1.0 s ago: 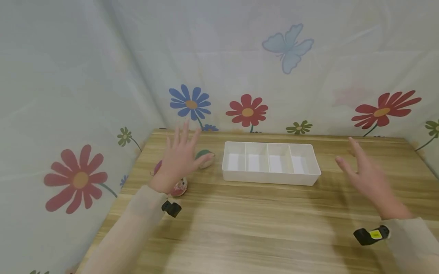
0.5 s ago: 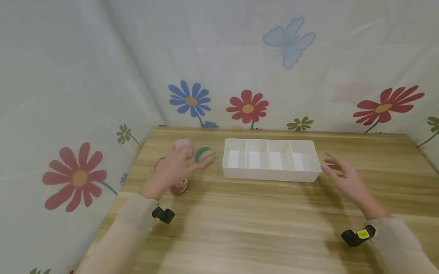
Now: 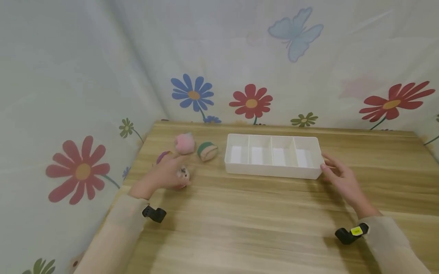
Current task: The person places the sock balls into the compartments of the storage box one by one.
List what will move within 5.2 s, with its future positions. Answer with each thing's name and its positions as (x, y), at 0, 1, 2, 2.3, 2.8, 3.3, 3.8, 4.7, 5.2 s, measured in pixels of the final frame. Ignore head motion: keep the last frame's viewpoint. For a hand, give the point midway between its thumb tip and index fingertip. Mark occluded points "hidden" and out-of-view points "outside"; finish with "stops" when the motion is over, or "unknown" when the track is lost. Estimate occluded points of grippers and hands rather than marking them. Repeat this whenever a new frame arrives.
red and white patterned sock ball: (182, 177) (182, 178) (193, 170) (199, 166) (211, 156) (222, 150) (237, 148) (241, 150) (241, 151)
left hand: (188, 168) (181, 176) (193, 169) (199, 165) (210, 156) (221, 149) (235, 148) (240, 149) (239, 150)

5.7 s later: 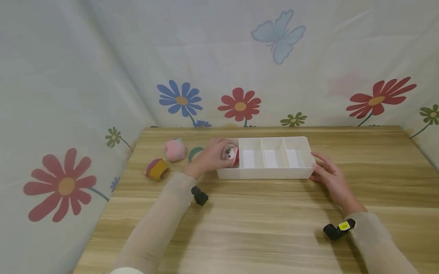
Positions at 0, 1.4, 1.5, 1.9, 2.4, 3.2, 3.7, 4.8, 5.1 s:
left hand: (231, 154) (203, 148) (201, 150) (194, 152) (183, 153) (163, 160) (157, 163) (162, 172) (162, 172)

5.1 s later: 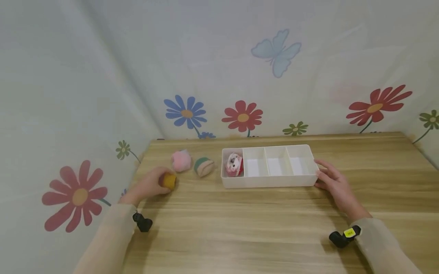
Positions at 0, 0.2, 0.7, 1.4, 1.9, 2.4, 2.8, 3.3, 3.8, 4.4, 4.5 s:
yellow and purple sock ball: (167, 180) (167, 180) (166, 177) (174, 173) (186, 169) (195, 165) (203, 162) (213, 160) (225, 159) (239, 160) (240, 160)
left hand: (169, 180) (169, 179) (168, 176) (175, 172) (188, 167) (196, 164) (203, 161) (213, 159) (225, 159) (239, 160) (240, 160)

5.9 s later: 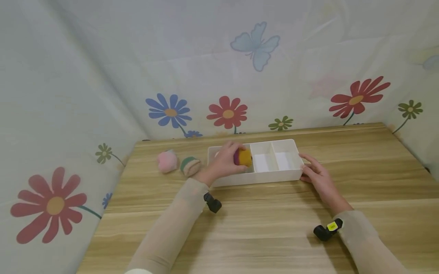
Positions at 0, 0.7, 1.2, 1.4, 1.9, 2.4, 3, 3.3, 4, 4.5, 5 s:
yellow and purple sock ball: (242, 158) (242, 166) stops
left hand: (242, 157) (240, 159) (232, 158) (228, 158) (217, 158) (204, 160) (195, 163) (192, 166) (194, 167) (193, 165) (192, 161)

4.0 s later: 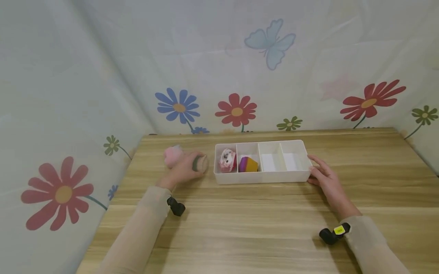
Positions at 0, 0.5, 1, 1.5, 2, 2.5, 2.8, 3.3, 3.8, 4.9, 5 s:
green and beige sock ball: (200, 164) (201, 162) (200, 158) (202, 154) (206, 153) (214, 153) (220, 153) (231, 152) (241, 151) (268, 151) (271, 151)
left hand: (200, 164) (200, 162) (199, 158) (201, 153) (206, 151) (213, 151) (219, 152) (230, 151) (240, 150) (267, 150) (269, 151)

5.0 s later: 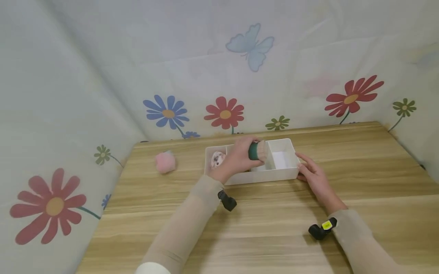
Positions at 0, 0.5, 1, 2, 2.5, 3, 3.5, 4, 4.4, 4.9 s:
green and beige sock ball: (258, 151) (262, 153) (263, 154) (259, 161) stops
left hand: (257, 151) (260, 152) (261, 154) (257, 155) (250, 152) (240, 150) (231, 149) (221, 150) (212, 152) (202, 152)

